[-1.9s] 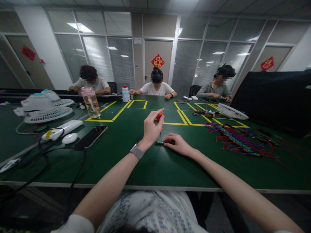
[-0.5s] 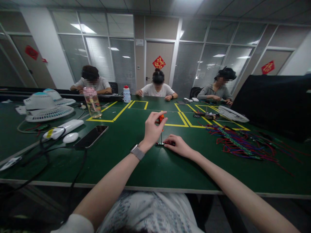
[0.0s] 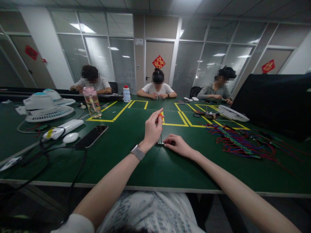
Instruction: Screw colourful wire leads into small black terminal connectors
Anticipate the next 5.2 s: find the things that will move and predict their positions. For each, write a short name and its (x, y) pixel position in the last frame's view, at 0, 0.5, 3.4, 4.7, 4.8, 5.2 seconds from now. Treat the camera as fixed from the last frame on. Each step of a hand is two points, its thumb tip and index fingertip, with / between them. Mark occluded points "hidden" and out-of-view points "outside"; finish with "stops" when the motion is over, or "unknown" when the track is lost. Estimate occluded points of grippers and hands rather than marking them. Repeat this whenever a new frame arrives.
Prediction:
left hand: (162, 116)/(165, 109) (161, 116)/(166, 110) (159, 116)/(164, 110) (167, 119)/(168, 116) (167, 119)/(168, 116) (163, 116)/(165, 111)

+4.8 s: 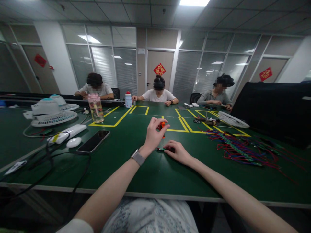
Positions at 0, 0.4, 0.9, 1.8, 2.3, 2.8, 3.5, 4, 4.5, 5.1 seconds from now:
left hand: (168, 125)/(168, 122) (163, 121)/(166, 117) (160, 121)/(164, 116) (164, 121)/(165, 117) (162, 121)/(166, 115) (162, 121)/(166, 116) (161, 121)/(164, 117) (167, 125)/(167, 120) (167, 124)/(166, 118) (163, 123)/(162, 116)

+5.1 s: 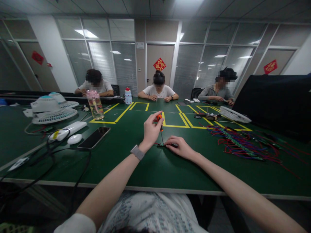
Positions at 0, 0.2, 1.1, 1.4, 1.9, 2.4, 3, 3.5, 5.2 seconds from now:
orange-handled screwdriver: (160, 123) (157, 122) (159, 138) (160, 139) (158, 136) (149, 123) (147, 122) stops
small black connector board with coloured wires: (162, 146) (162, 145) (163, 145) (164, 145) (166, 143) (166, 143) (165, 145) (163, 152) hidden
left hand: (163, 119)/(162, 112) (159, 116)/(158, 110) (158, 146)/(165, 139) (158, 147)/(166, 139) (159, 146)/(164, 135) (153, 125)/(155, 121) (150, 122)/(152, 119) stops
right hand: (167, 146)/(163, 147) (167, 146)/(163, 146) (165, 145)/(164, 147) (166, 146)/(164, 148) (171, 140)/(170, 141) (175, 140)/(175, 141) (168, 139)/(167, 141) (169, 156)/(165, 159) unknown

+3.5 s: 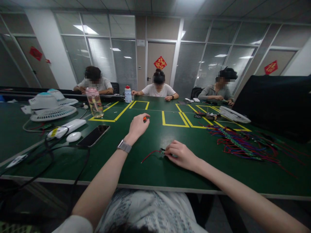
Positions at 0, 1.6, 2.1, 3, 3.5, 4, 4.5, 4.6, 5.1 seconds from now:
small black connector board with coloured wires: (163, 151) hidden hidden (260, 162) stops

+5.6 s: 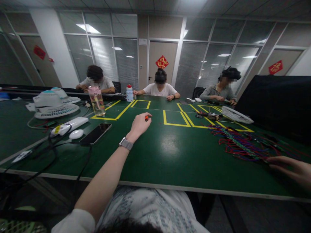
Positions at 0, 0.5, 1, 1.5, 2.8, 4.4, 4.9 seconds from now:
small black connector board with coloured wires: (264, 161) (266, 165) (260, 161) (257, 158) (255, 155) hidden hidden
right hand: (272, 167)/(267, 163) (275, 172)/(269, 167) (266, 166)/(262, 166) (264, 163)/(262, 162) (264, 153)/(265, 155) unknown

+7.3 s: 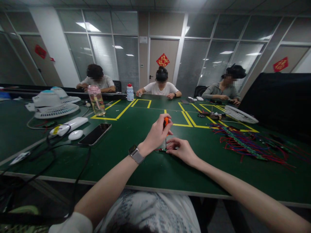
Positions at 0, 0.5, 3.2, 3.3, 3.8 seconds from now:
left hand: (172, 123)/(171, 120) (174, 124)/(178, 122) (164, 118)/(171, 112) (164, 118)/(172, 112) (169, 120)/(174, 114)
right hand: (166, 152)/(166, 145) (167, 153)/(166, 148) (217, 224)/(198, 229) (181, 140)/(174, 144) (164, 152)/(163, 147)

